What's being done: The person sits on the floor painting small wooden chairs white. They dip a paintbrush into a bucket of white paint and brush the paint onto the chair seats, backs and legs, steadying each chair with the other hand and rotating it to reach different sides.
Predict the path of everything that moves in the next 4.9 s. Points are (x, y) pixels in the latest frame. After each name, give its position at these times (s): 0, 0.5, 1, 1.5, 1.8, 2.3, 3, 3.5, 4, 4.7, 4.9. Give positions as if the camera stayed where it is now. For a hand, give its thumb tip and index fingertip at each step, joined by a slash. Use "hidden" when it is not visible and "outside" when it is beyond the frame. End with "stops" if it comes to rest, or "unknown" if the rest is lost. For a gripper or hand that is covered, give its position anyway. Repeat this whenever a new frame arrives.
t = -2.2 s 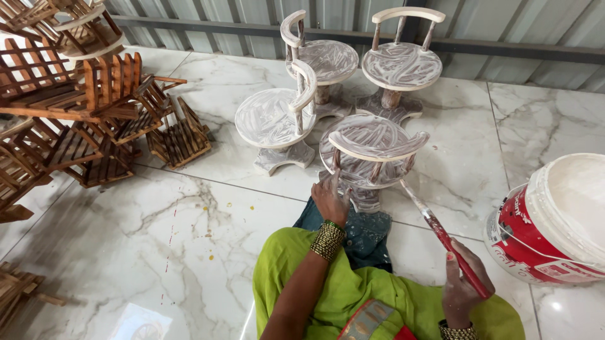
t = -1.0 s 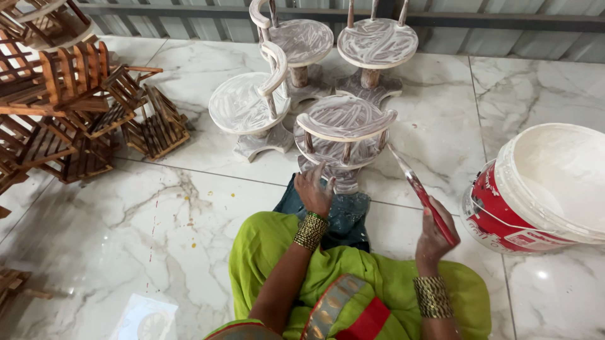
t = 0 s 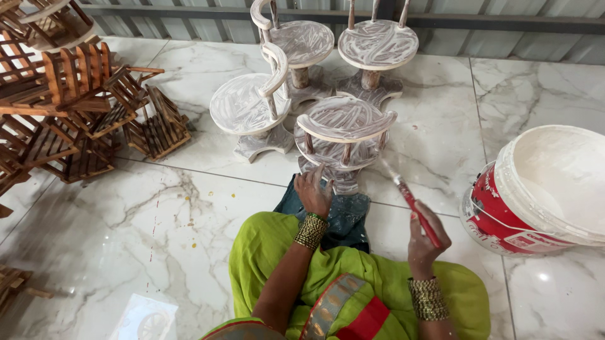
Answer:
red-handled paintbrush: (409, 199) (421, 191) (409, 190) (406, 190) (439, 198) (437, 202) (396, 195) (379, 196) (375, 201) (356, 206) (335, 195)
left hand: (332, 182)/(322, 163) (333, 181)/(323, 163) (331, 181)/(323, 162) (332, 180)/(323, 162) (333, 180)/(323, 162) (342, 182)/(333, 173) (324, 185)/(318, 176) (325, 184)/(318, 174) (301, 168)/(293, 159) (313, 168)/(311, 163) (308, 163)/(310, 159)
right hand: (414, 215)/(420, 203) (426, 210)/(434, 201) (409, 210)/(414, 200) (411, 208)/(415, 196) (445, 213)/(452, 205) (457, 217)/(455, 211) (405, 188)/(401, 187) (375, 194)/(379, 185) (371, 198)/(374, 189) (354, 199)/(354, 188) (332, 194)/(330, 183)

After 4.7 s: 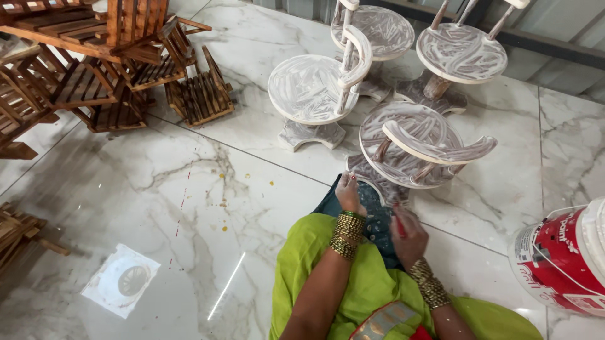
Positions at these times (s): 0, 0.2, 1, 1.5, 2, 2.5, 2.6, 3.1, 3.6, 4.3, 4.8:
red-handled paintbrush: (398, 222) (379, 206) (386, 222) (378, 210) (438, 239) (422, 237) (412, 238) (416, 240) (432, 233) (434, 221) (425, 220)
left hand: (352, 169)/(349, 162) (348, 163)/(349, 158) (376, 158)/(379, 147) (352, 150)/(370, 148) (345, 151)/(363, 147) (348, 157)/(361, 154) (347, 157)/(360, 153) (345, 157)/(357, 153) (341, 159)/(352, 155) (356, 166)/(360, 159) (347, 167)/(350, 159)
right hand: (397, 214)/(399, 202) (375, 204)/(376, 192) (377, 211)/(378, 196) (370, 206)/(369, 191) (433, 242)/(434, 229) (420, 242)/(423, 230) (411, 241)/(413, 229) (416, 242)/(417, 230) (429, 234)/(433, 224) (430, 224)/(438, 215) (423, 224)/(429, 215)

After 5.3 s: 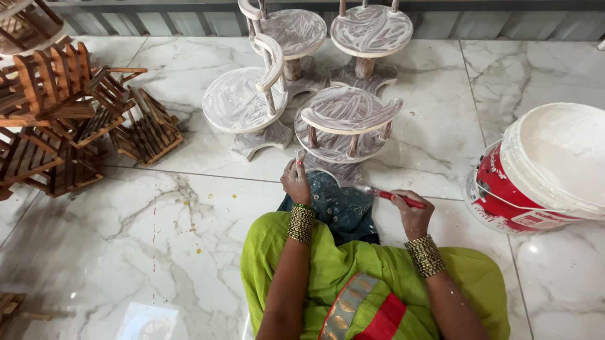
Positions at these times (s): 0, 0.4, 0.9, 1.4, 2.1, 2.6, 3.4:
red-handled paintbrush: (389, 195) (420, 189) (427, 179) (401, 175) (422, 179) (420, 186) (420, 189)
left hand: (299, 161)/(301, 156) (307, 162)/(306, 165) (320, 166)/(317, 168) (337, 183)/(330, 177) (327, 170)/(322, 166) (331, 176)/(335, 177) (293, 180)/(281, 182)
right hand: (395, 194)/(394, 191) (418, 187)/(419, 180) (433, 180)/(436, 174) (406, 166)/(407, 161) (447, 182)/(441, 180) (444, 187)/(440, 186) (445, 188)/(440, 188)

